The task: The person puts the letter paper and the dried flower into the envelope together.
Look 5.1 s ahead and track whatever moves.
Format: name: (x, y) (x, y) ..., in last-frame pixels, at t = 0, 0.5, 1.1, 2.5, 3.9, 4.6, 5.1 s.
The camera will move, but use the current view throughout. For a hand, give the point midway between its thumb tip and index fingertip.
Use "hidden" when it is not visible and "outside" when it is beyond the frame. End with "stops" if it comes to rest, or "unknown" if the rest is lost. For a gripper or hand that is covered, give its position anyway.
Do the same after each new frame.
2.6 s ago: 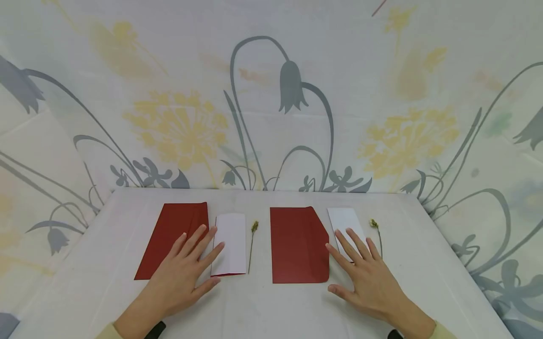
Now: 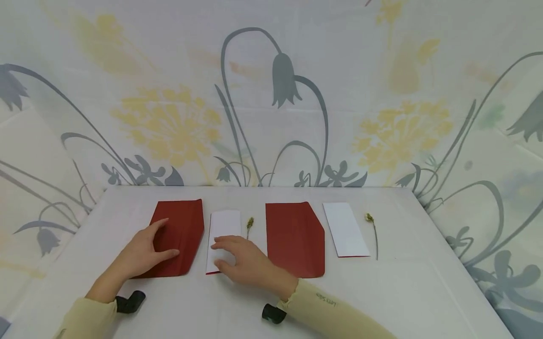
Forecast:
left hand: (177, 235) (179, 238) (180, 238) (185, 242) (184, 244) (188, 246) (188, 248)
right hand: (217, 254) (195, 262) (191, 270) unknown

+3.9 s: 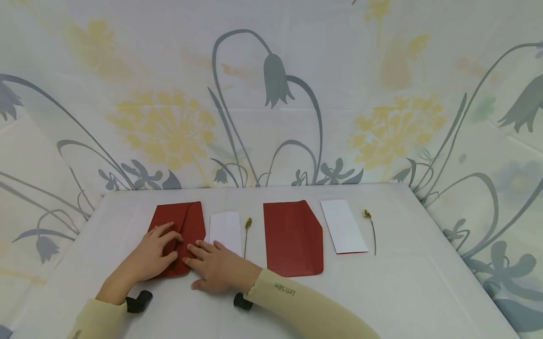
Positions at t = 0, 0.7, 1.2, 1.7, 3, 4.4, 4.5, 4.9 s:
right hand: (191, 272) (214, 248) (240, 231) (237, 235) (235, 236) (242, 230) stops

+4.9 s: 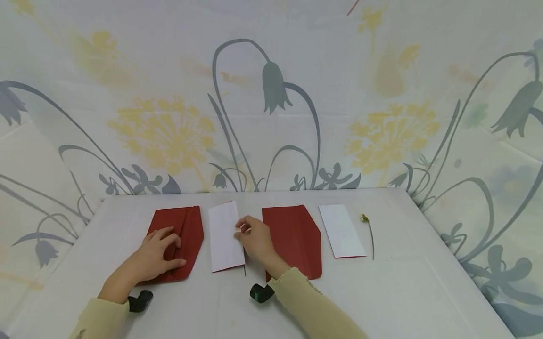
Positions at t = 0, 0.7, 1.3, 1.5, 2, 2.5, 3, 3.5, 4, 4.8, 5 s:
folded white letter paper: (226, 237) (227, 240) (227, 236) (227, 236) (215, 234) (207, 230) (204, 232) (201, 233) (193, 239) (186, 246) (185, 246)
right hand: (239, 231) (239, 231) (239, 229) (238, 229) (229, 228) (219, 228) (217, 229) (213, 230) (205, 237) (198, 245) (197, 244)

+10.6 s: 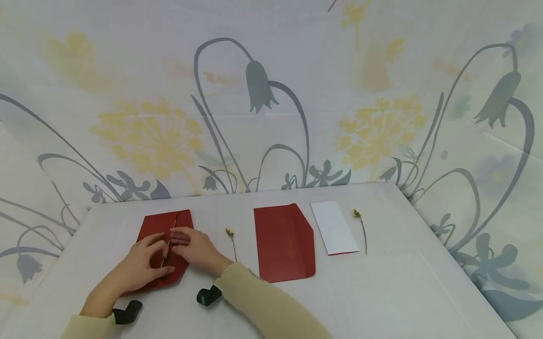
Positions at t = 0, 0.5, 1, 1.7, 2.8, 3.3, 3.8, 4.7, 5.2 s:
dried flower with thin stem: (234, 250) (234, 250) (234, 250) (234, 250) (234, 251) (231, 252) (228, 253) (219, 255) (225, 253)
right hand: (175, 239) (177, 234) (193, 229) (221, 229) (236, 241) (231, 243) (232, 243) (220, 254) (226, 248)

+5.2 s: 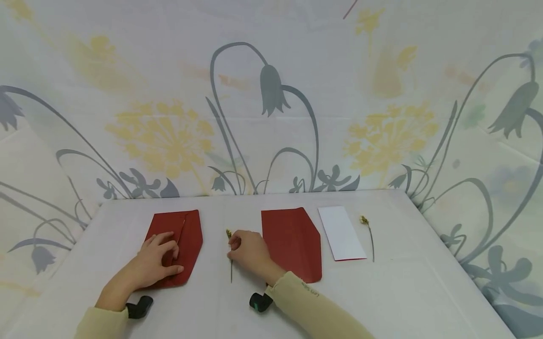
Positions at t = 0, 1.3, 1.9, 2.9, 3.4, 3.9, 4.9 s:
dried flower with thin stem: (232, 253) (246, 240) (239, 239) (208, 238) (210, 243) (201, 242) (188, 238)
right hand: (233, 249) (243, 236) (239, 235) (211, 241) (208, 238) (203, 238) (190, 234)

